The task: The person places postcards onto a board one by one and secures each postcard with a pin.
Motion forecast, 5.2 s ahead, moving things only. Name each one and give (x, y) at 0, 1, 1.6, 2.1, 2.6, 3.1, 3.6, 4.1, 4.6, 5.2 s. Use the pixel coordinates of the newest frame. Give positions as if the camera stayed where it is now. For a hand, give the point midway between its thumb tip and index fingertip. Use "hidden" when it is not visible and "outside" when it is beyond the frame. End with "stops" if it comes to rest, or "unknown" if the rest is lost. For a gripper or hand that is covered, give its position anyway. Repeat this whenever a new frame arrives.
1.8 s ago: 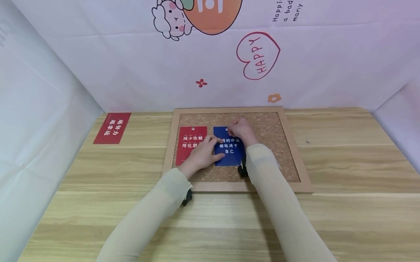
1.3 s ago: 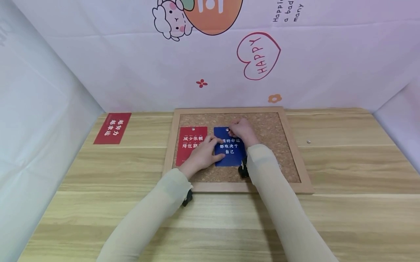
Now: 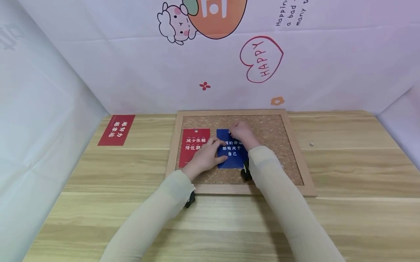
right hand: (237, 131) (238, 131) (261, 126) (275, 129) (285, 132) (290, 133) stops

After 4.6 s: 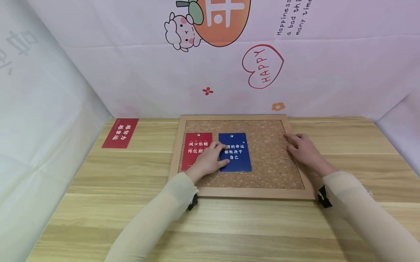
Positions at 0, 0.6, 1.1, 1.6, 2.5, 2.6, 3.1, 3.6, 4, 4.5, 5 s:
left hand: (233, 154) (232, 155) (226, 152) (201, 136) (139, 134) (136, 137) (133, 142) (133, 143) (133, 143) (124, 144) (121, 141)

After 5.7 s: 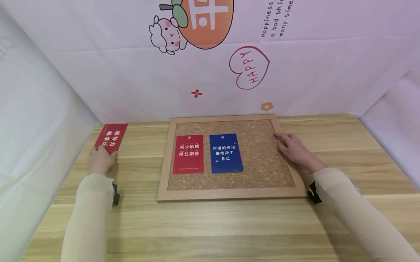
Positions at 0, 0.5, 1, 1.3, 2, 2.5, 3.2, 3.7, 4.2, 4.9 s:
red postcard with large white characters: (110, 139) (111, 140) (112, 141) (113, 141) (110, 142) (113, 142) (122, 137) (129, 134) (141, 133) (159, 133)
left hand: (112, 150) (111, 154) (114, 154) (114, 154) (115, 151) (113, 147) (121, 136) (126, 132) (139, 131) (157, 130)

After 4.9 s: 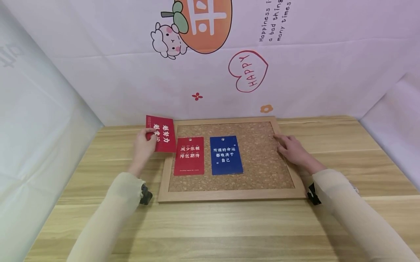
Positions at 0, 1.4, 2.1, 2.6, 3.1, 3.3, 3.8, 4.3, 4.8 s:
red postcard with large white characters: (161, 135) (189, 136) (215, 140) (230, 144) (242, 147) (246, 148) (255, 150) (260, 152) (261, 153)
left hand: (158, 132) (188, 131) (212, 136) (227, 139) (239, 143) (244, 146) (254, 147) (258, 151) (258, 153)

